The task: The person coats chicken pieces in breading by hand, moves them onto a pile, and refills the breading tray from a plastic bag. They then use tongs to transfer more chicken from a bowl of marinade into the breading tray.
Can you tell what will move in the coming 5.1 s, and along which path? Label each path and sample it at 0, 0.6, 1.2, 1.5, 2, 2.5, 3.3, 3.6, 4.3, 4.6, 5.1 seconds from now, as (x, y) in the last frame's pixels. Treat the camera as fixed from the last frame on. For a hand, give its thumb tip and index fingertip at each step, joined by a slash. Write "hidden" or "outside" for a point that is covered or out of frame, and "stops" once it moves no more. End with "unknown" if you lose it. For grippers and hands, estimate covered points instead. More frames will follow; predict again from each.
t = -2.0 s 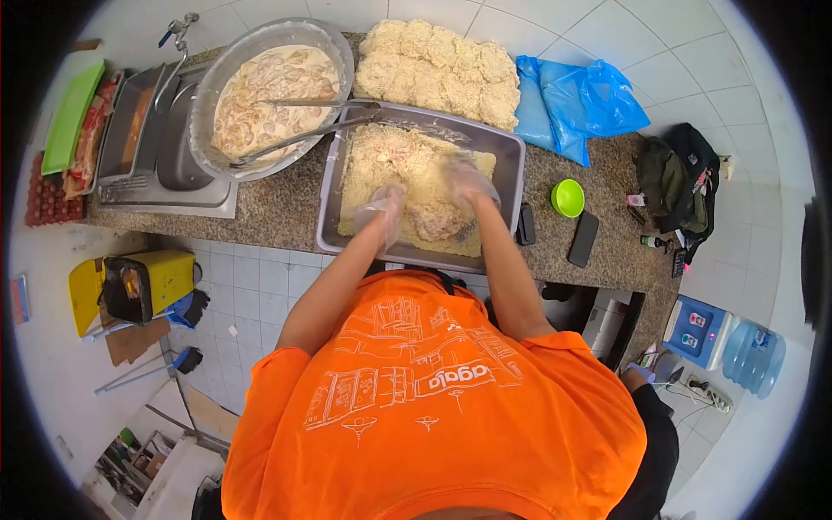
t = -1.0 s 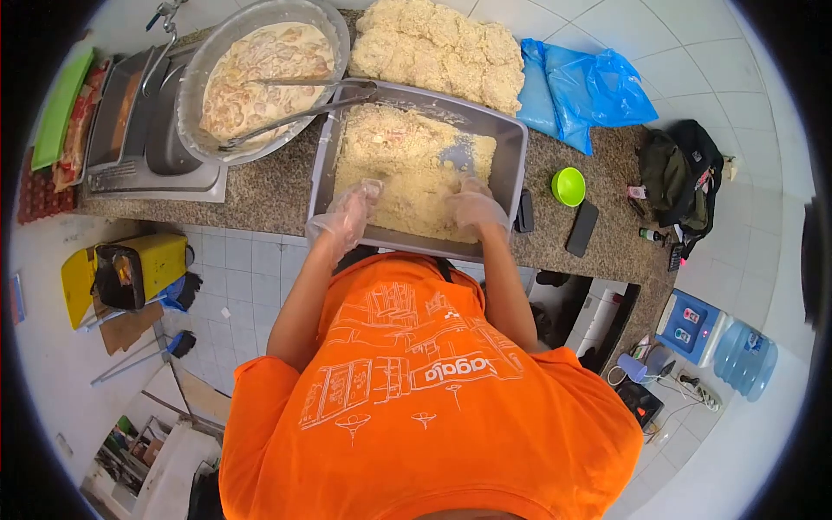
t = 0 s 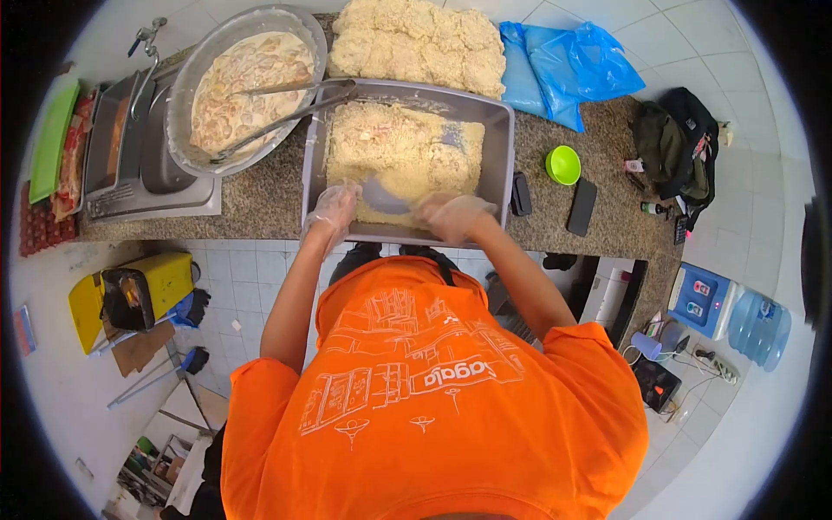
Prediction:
breaded chicken piece: (445, 166) (445, 166) (445, 169) (446, 170) (447, 171) (442, 151) (435, 166) (437, 161) (441, 151) (434, 154) (390, 45)
left hand: (354, 179)/(350, 190) (415, 191)/(408, 193) (398, 160)/(407, 165) (363, 176)/(377, 179) (357, 175)/(372, 176) (358, 176)/(369, 179) (409, 140)/(423, 148) (368, 176)/(382, 184) (355, 176)/(375, 180) stops
right hand: (430, 216)/(416, 207) (457, 217)/(461, 215) (451, 171)/(452, 170) (451, 149)/(455, 147) (453, 170)/(453, 157) (418, 208)/(411, 194) (461, 153)/(465, 145) (441, 147)/(441, 153) (449, 153)/(457, 138) (442, 153)/(445, 137) (399, 26)/(391, 14)

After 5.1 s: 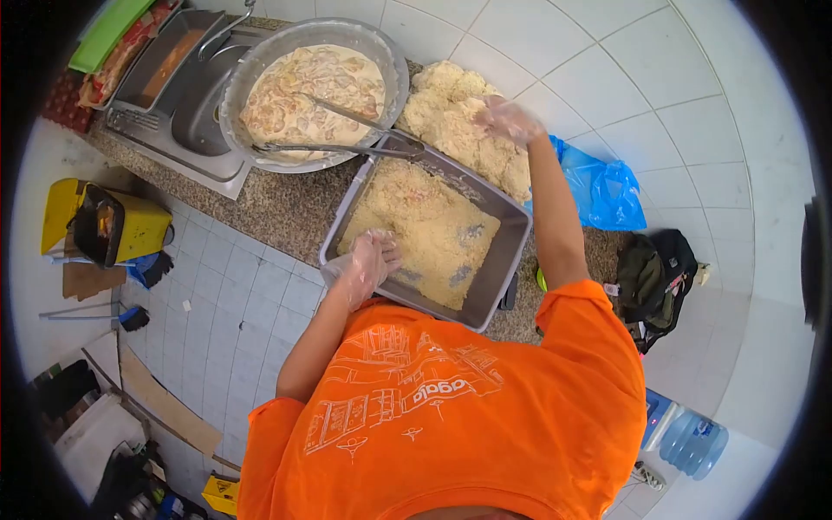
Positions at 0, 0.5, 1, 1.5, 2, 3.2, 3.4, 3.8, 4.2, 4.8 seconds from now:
breaded chicken piece: hidden hidden (426, 202) (426, 202) (432, 206) (417, 257) stops
left hand: (380, 228)/(394, 233) (376, 228)/(391, 234) (360, 223)/(374, 227) (361, 222)/(377, 227) (361, 220)/(378, 226) (363, 218)/(372, 224) (364, 219)/(373, 223) (364, 220)/(375, 223) (364, 219)/(376, 223) (376, 223)/(382, 228)
right hand: (483, 117)/(477, 100) (429, 103)/(444, 80) (457, 202)/(463, 200) (440, 199)/(436, 207) (444, 202)/(447, 205) (414, 230)/(425, 218) (407, 228)/(419, 214) (422, 245)/(427, 225) (421, 260)/(419, 257) (415, 272)/(418, 269)

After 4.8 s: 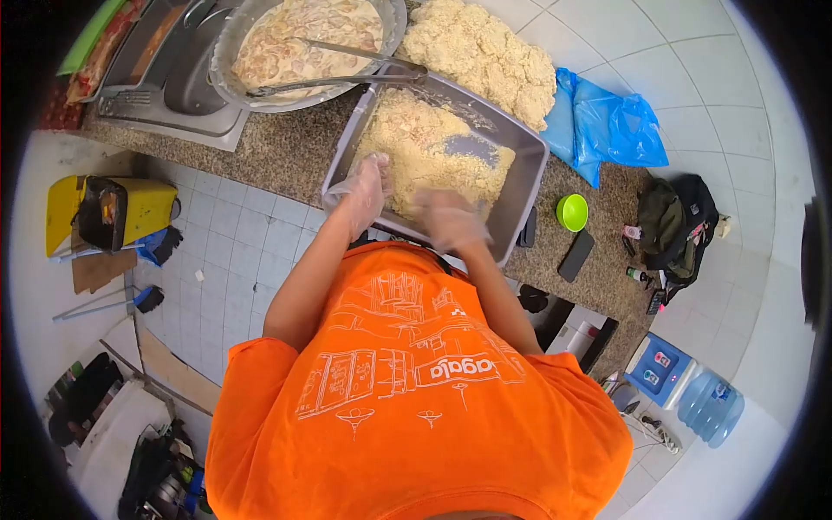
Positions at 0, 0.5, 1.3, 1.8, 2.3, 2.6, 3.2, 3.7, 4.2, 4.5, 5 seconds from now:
breaded chicken piece: (423, 189) (423, 189) (459, 215) (456, 202) (453, 190) (466, 178) (472, 172) (464, 184) (452, 190) (466, 189) (475, 163)
left hand: (381, 153)/(388, 159) (364, 150)/(372, 155) (448, 184)/(456, 194) (380, 159)/(386, 162) (375, 151)/(385, 156) (375, 149)/(385, 155) (431, 186)/(425, 187) (464, 152)/(473, 163) (391, 158)/(401, 166) (391, 153)/(404, 163) (388, 151)/(402, 160)
right hand: (427, 202)/(429, 200) (426, 160)/(428, 155) (468, 207)/(465, 207) (450, 185)/(446, 179) (448, 195)/(459, 184) (453, 179)/(461, 171) (471, 221)/(470, 218) (488, 188)/(488, 185) (488, 160)/(487, 162) (473, 173)/(475, 173) (479, 167)/(498, 146)

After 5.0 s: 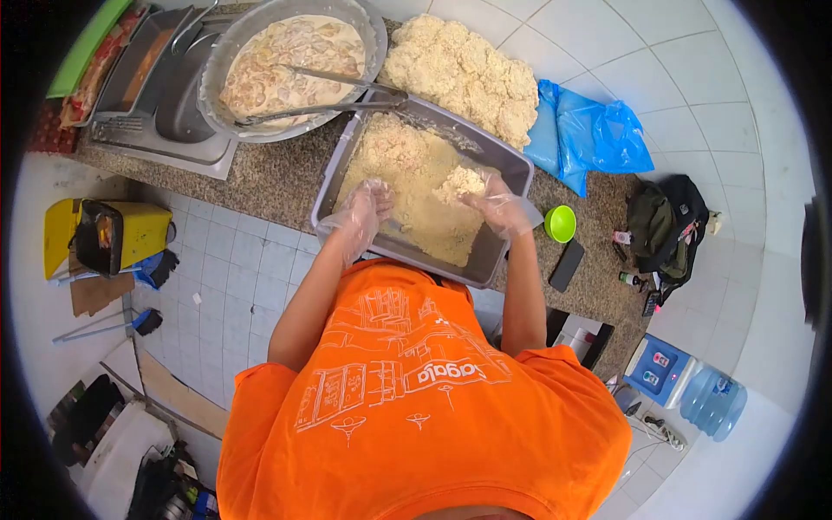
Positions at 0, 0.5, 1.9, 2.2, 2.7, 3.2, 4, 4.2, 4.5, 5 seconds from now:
breaded chicken piece: (459, 185) (467, 91) (474, 97) stops
breaded chicken piece: hidden hidden (404, 153) (424, 160) (434, 208) (420, 211) (420, 211) (426, 212) (453, 208) (458, 195)
left hand: (374, 177)/(388, 184) (369, 179)/(382, 182) (353, 176)/(364, 178) (353, 176)/(365, 179) (355, 175)/(367, 179) (350, 177)/(363, 179) (354, 177)/(370, 180) (354, 174)/(372, 178) (355, 175)/(370, 179) (379, 185)/(380, 186)
right hand: (463, 188)/(481, 165) (475, 65)/(479, 67) (409, 146)/(409, 152) (435, 152)/(443, 154) (456, 193)/(463, 191) (413, 175)/(413, 159) (443, 210)/(448, 208) (429, 220)/(448, 210) (452, 207)/(467, 199) (447, 249)/(440, 240)

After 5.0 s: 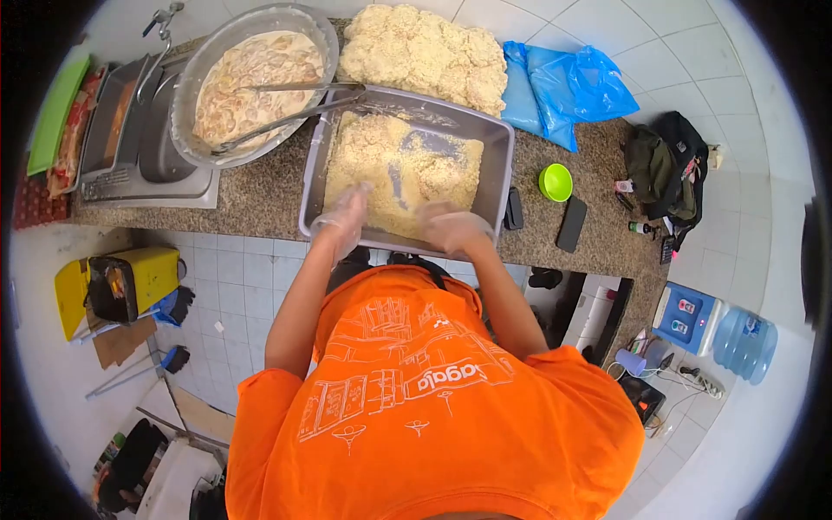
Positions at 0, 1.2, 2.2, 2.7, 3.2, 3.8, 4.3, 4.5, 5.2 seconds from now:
breaded chicken piece: (439, 173) (439, 177) (423, 204) (440, 224) (434, 210) (425, 193) (446, 129) (457, 79) (465, 80)
left hand: (358, 180)/(361, 180) (351, 177)/(365, 183) (405, 155)/(407, 162) (429, 199)/(446, 202) (358, 188)/(373, 185) (358, 187)/(370, 190) (355, 187)/(369, 189) (352, 186)/(365, 189) (345, 188)/(358, 189)
right hand: (439, 230)/(431, 221) (451, 165)/(446, 160) (415, 155)/(418, 159) (438, 209)/(437, 216) (429, 159)/(418, 156) (432, 207)/(440, 184) (454, 126)/(457, 98) (458, 68)/(456, 57) (433, 86)/(440, 91)

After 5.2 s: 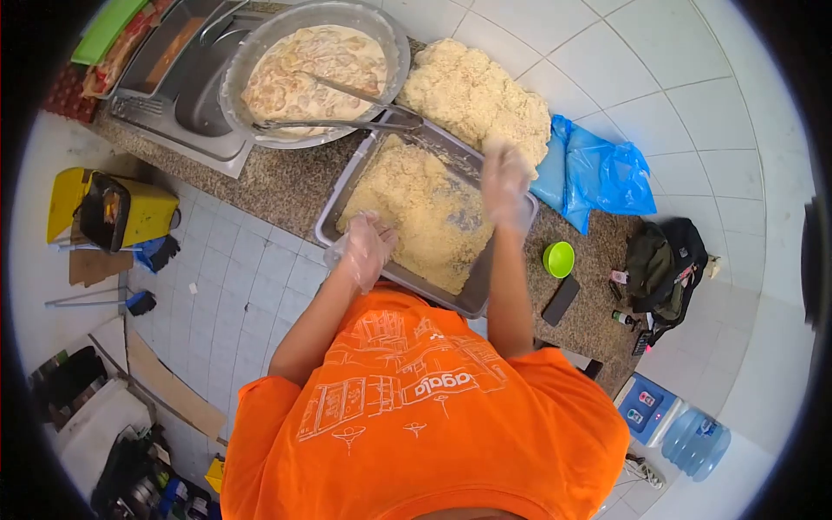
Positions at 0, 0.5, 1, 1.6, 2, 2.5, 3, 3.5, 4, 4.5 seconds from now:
breaded chicken piece: hidden (409, 166) (409, 166) (414, 167) (419, 171) (425, 225) (436, 229) (438, 227) (440, 226) (459, 212)
left hand: (371, 208)/(380, 211) (364, 203)/(371, 207) (364, 202)/(374, 207) (362, 203)/(371, 206) (362, 203)/(370, 207) (382, 202)/(386, 207) (419, 213)/(436, 216) (367, 209)/(385, 204) (360, 199)/(372, 196) (371, 193)/(379, 194)
right hand: (487, 145)/(489, 150) (408, 165)/(410, 169) (399, 172)/(405, 171) (413, 158)/(419, 160) (440, 172)/(449, 170) (463, 225)/(470, 223) (456, 223)/(453, 226) (446, 193)/(449, 186) (453, 227)/(452, 223) (444, 257)/(437, 246)

